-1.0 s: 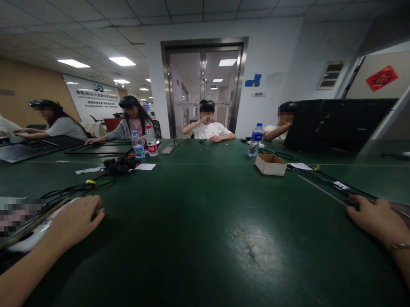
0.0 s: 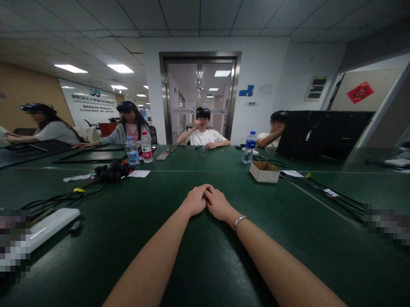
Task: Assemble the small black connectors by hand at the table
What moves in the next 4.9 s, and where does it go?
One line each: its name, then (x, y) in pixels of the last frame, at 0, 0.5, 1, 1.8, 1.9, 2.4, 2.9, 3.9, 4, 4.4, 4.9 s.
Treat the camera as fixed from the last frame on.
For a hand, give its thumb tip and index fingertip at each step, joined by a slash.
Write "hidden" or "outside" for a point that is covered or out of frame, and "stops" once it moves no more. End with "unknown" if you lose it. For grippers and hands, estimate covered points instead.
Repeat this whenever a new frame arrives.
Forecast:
silver-tipped connector plug: (187, 204) (202, 195) (200, 194) (202, 191) stops
black connector housing: (249, 200) (210, 195) (218, 192) (212, 192) (213, 192) (212, 194) (212, 193) stops
left hand: (204, 198)/(213, 187) (204, 198)/(208, 192) (201, 195)/(206, 191) (204, 193)/(203, 189) (205, 193)/(203, 189) (205, 191)/(204, 191) (204, 191)/(204, 192) (206, 195)/(204, 190) (206, 194)/(204, 188) (203, 188)/(202, 193) (204, 191)/(203, 189)
right hand: (207, 200)/(201, 194) (208, 200)/(204, 191) (211, 193)/(211, 186) (210, 197)/(210, 190) (210, 197)/(210, 190) (211, 199)/(210, 190) (210, 199)/(209, 190) (210, 191)/(208, 190) stops

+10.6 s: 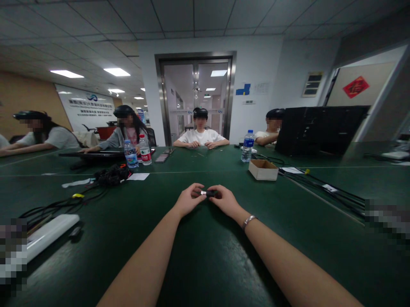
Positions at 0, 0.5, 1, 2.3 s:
silver-tipped connector plug: (203, 193) (203, 193) (205, 193) (223, 192)
black connector housing: (211, 194) (211, 193) (212, 194) (225, 194)
right hand: (211, 199)/(208, 192) (211, 199)/(207, 192) (211, 199)/(208, 192) (226, 196)/(225, 198)

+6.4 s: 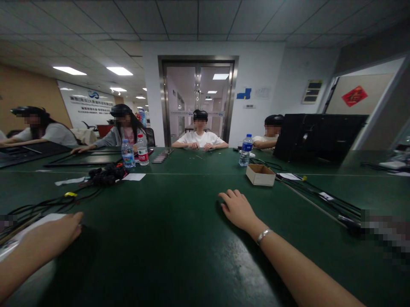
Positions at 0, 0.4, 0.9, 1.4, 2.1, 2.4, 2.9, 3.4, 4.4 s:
black connector housing: (222, 201) (217, 200) (210, 199) (210, 198) stops
left hand: (83, 227)/(83, 228) (205, 191)/(206, 189) (205, 200)/(206, 191) (205, 204)/(207, 192) (206, 193)/(206, 190) (198, 190)/(199, 184) (200, 192)/(199, 188) (201, 192)/(199, 192) (203, 191)/(200, 194)
right hand: (224, 204)/(219, 198) (204, 188)/(199, 189) (208, 190)/(207, 192) (209, 189)/(209, 190) (204, 195)/(205, 194) (199, 205)/(205, 192) (204, 200)/(203, 196) stops

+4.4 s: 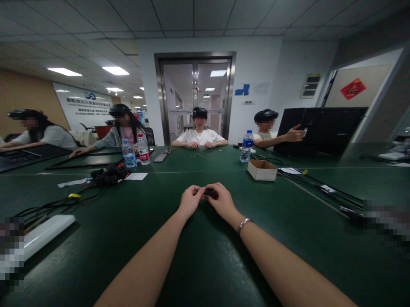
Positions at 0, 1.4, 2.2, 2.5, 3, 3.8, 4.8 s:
left hand: (206, 188)/(203, 191) (203, 190)/(203, 183) (206, 191)/(203, 189) (204, 188)/(202, 188) stops

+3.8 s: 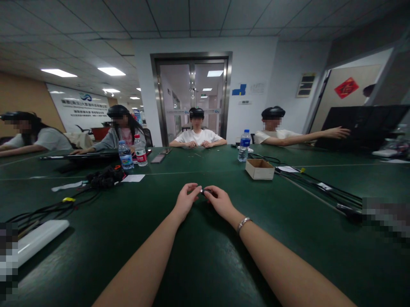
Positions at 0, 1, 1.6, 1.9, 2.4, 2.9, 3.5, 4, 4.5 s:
left hand: (201, 187)/(198, 185) (201, 189)/(201, 187) (202, 190)/(200, 184) (201, 190)/(200, 188) (201, 187)/(200, 192) (201, 188)/(199, 197) (201, 192)/(204, 188) (201, 188)/(196, 201) (199, 189)/(202, 187)

